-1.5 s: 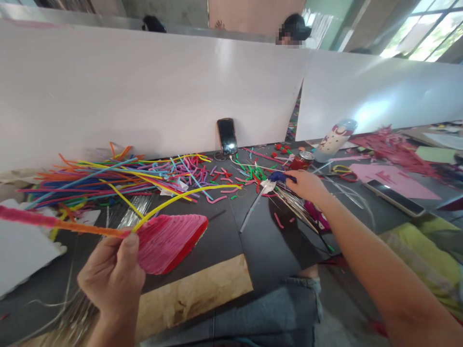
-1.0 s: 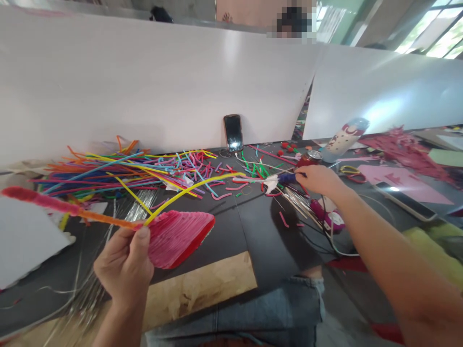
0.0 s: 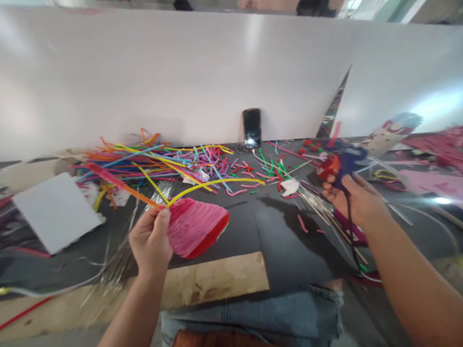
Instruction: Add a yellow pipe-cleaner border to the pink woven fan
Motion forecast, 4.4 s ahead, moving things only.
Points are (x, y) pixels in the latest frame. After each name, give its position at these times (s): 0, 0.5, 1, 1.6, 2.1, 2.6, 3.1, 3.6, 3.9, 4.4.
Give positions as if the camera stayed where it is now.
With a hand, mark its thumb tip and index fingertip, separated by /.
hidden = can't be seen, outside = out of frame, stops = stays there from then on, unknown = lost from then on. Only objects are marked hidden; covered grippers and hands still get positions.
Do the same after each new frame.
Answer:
pink woven pipe-cleaner fan: (195, 227) (196, 228) (232, 284) (273, 258) (277, 257) (266, 263) (255, 264) (235, 226) (211, 204) (228, 227)
yellow pipe cleaner: (213, 182) (216, 182) (281, 283) (357, 279) (353, 268) (333, 264) (324, 266) (262, 187) (239, 160) (249, 184)
blue hot glue gun: (344, 162) (336, 197) (307, 209) (294, 224) (306, 219) (298, 220) (290, 219) (317, 195) (304, 199) (307, 202)
left hand: (166, 210)/(165, 210) (169, 209)/(165, 207) (222, 236)/(224, 240) (277, 218)/(278, 217) (279, 217)/(278, 217) (273, 223)/(273, 227) (261, 224)/(260, 230) (224, 192)/(224, 194) (188, 174)/(185, 176) (214, 193)/(212, 195)
right hand: (337, 175)/(335, 177) (327, 201)/(320, 205) (302, 219)/(294, 218) (291, 235)/(283, 222) (306, 229)/(298, 230) (297, 230)/(290, 232) (288, 226)/(285, 233) (317, 206)/(318, 190) (309, 208)/(306, 193) (290, 207)/(277, 195)

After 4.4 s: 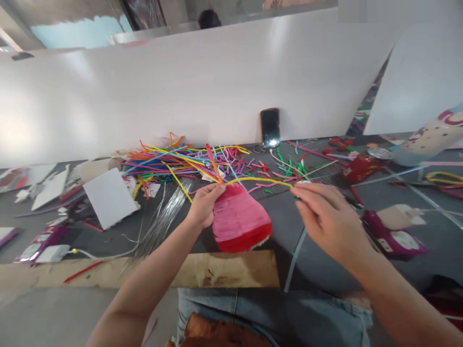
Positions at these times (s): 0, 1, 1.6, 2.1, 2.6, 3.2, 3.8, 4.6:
pink woven pipe-cleaner fan: (239, 219) (239, 229) (247, 246) (246, 245) (245, 244) (245, 241) (244, 239) (237, 230)
yellow pipe cleaner: (260, 179) (287, 250) (308, 213) (274, 209) (287, 198) (282, 190) (286, 185) (267, 183)
left hand: (227, 186)/(226, 189) (229, 190)/(236, 197) (250, 212)/(254, 198) (244, 213)/(247, 210) (242, 210)/(243, 208) (244, 214)/(245, 207) (245, 210)/(247, 210) (239, 199)/(234, 201)
right hand: (302, 204)/(288, 190) (272, 229)/(254, 229) (272, 210)/(272, 217) (260, 208)/(263, 190) (250, 205)/(246, 191) (256, 204)/(250, 207) (255, 202)/(245, 208) outside/(457, 244)

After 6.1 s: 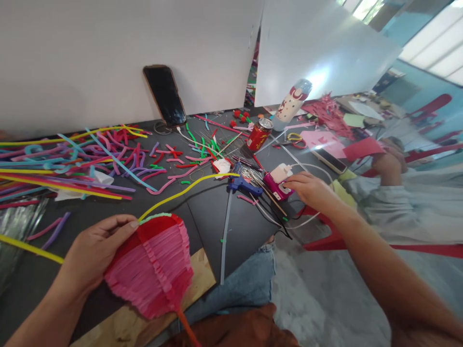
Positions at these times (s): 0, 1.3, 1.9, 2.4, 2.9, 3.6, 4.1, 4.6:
pink woven pipe-cleaner fan: (152, 265) (154, 267) (153, 271) (154, 272) (141, 265) (147, 268) stops
yellow pipe cleaner: (187, 189) (180, 193) (155, 206) (159, 208) (156, 210) (204, 208) (204, 208) (207, 196)
blue hot glue gun: (241, 183) (241, 183) (277, 162) (250, 183) (238, 198) (261, 226) (305, 225) (296, 232)
left hand: (140, 223)/(137, 222) (141, 226)/(141, 225) (138, 228)/(141, 229) (139, 229)/(142, 230) (117, 222)/(120, 217) (208, 216)/(214, 221) (154, 159)/(157, 141) (228, 176)/(233, 166)
right hand: (296, 185)/(282, 188) (274, 187)/(275, 173) (279, 168)/(273, 159) (254, 187)/(246, 180) (246, 226)/(236, 201) (269, 255)/(252, 230) (305, 245)/(289, 226) (294, 251)/(287, 244)

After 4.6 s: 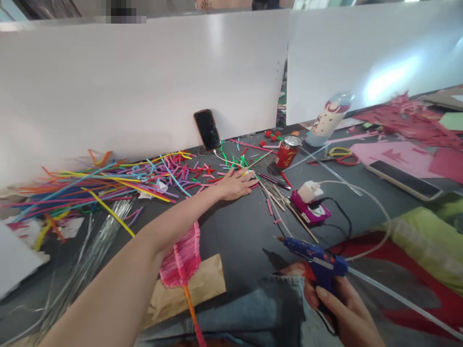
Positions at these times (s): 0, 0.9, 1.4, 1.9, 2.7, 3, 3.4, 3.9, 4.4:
pink woven pipe-cleaner fan: (182, 255) (182, 255) (179, 251) (187, 250) (200, 264) stops
yellow pipe cleaner: (209, 200) (213, 186) (186, 207) (183, 211) (187, 205) (182, 208) (173, 214) (181, 207) (164, 234)
blue hot glue gun: (318, 260) (270, 229) (253, 220) (239, 217) (219, 214) stops
left hand: (251, 190)/(258, 182) (223, 191)/(231, 176) (159, 246)/(169, 229) (155, 242)/(159, 228) (174, 239)/(176, 234) (171, 240)/(175, 232) (172, 238)/(178, 234) (173, 240)/(178, 236) (173, 237)/(178, 231)
right hand: (316, 283)/(310, 273) (277, 249)/(264, 233) (261, 248)/(255, 226) unknown

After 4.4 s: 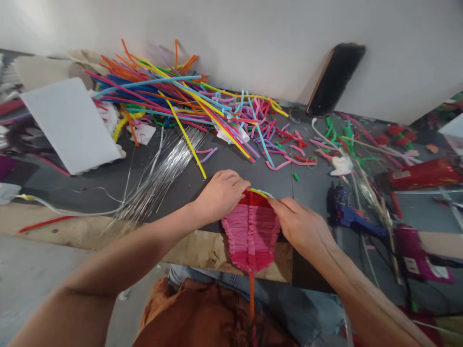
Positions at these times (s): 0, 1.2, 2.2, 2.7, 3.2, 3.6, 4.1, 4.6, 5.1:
yellow pipe cleaner: (263, 194) (322, 165) (291, 159) (291, 158) (291, 159) (288, 159) stops
blue hot glue gun: (346, 211) (346, 211) (348, 201) (345, 203) (418, 216) (332, 205) (305, 194) (306, 191) (295, 192)
left hand: (246, 193)/(248, 189) (245, 194)/(250, 191) (245, 193)/(249, 191) (244, 194)/(249, 191) (245, 195)/(249, 192) (244, 193)/(248, 191) (240, 220)/(249, 192) (244, 207)/(250, 192) (244, 192)/(247, 190)
right hand: (281, 211)/(267, 200) (274, 176)/(263, 177) (347, 216)/(357, 207) (356, 218)/(357, 203) (391, 221)/(381, 209) (320, 215)/(309, 218) (296, 206)/(288, 211) (302, 203)/(295, 213) (291, 200)/(288, 214)

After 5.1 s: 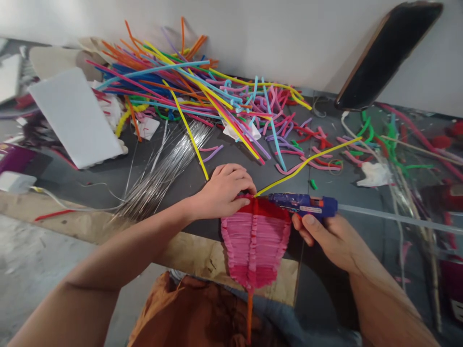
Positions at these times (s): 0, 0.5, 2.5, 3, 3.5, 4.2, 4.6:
yellow pipe cleaner: (307, 160) (306, 160) (306, 164) (312, 166) (341, 195) (332, 185) (335, 176)
blue hot glue gun: (310, 206) (306, 207) (345, 211) (367, 213) (372, 223) stops
left hand: (248, 199)/(253, 196) (249, 200)/(255, 195) (250, 199)/(255, 197) (256, 191)/(255, 194) unknown
right hand: (303, 215)/(298, 229) (297, 215)/(303, 236) (326, 218)/(318, 220) (373, 231)/(369, 204) (273, 196)/(260, 193) (278, 191)/(262, 195) (275, 191)/(262, 198)

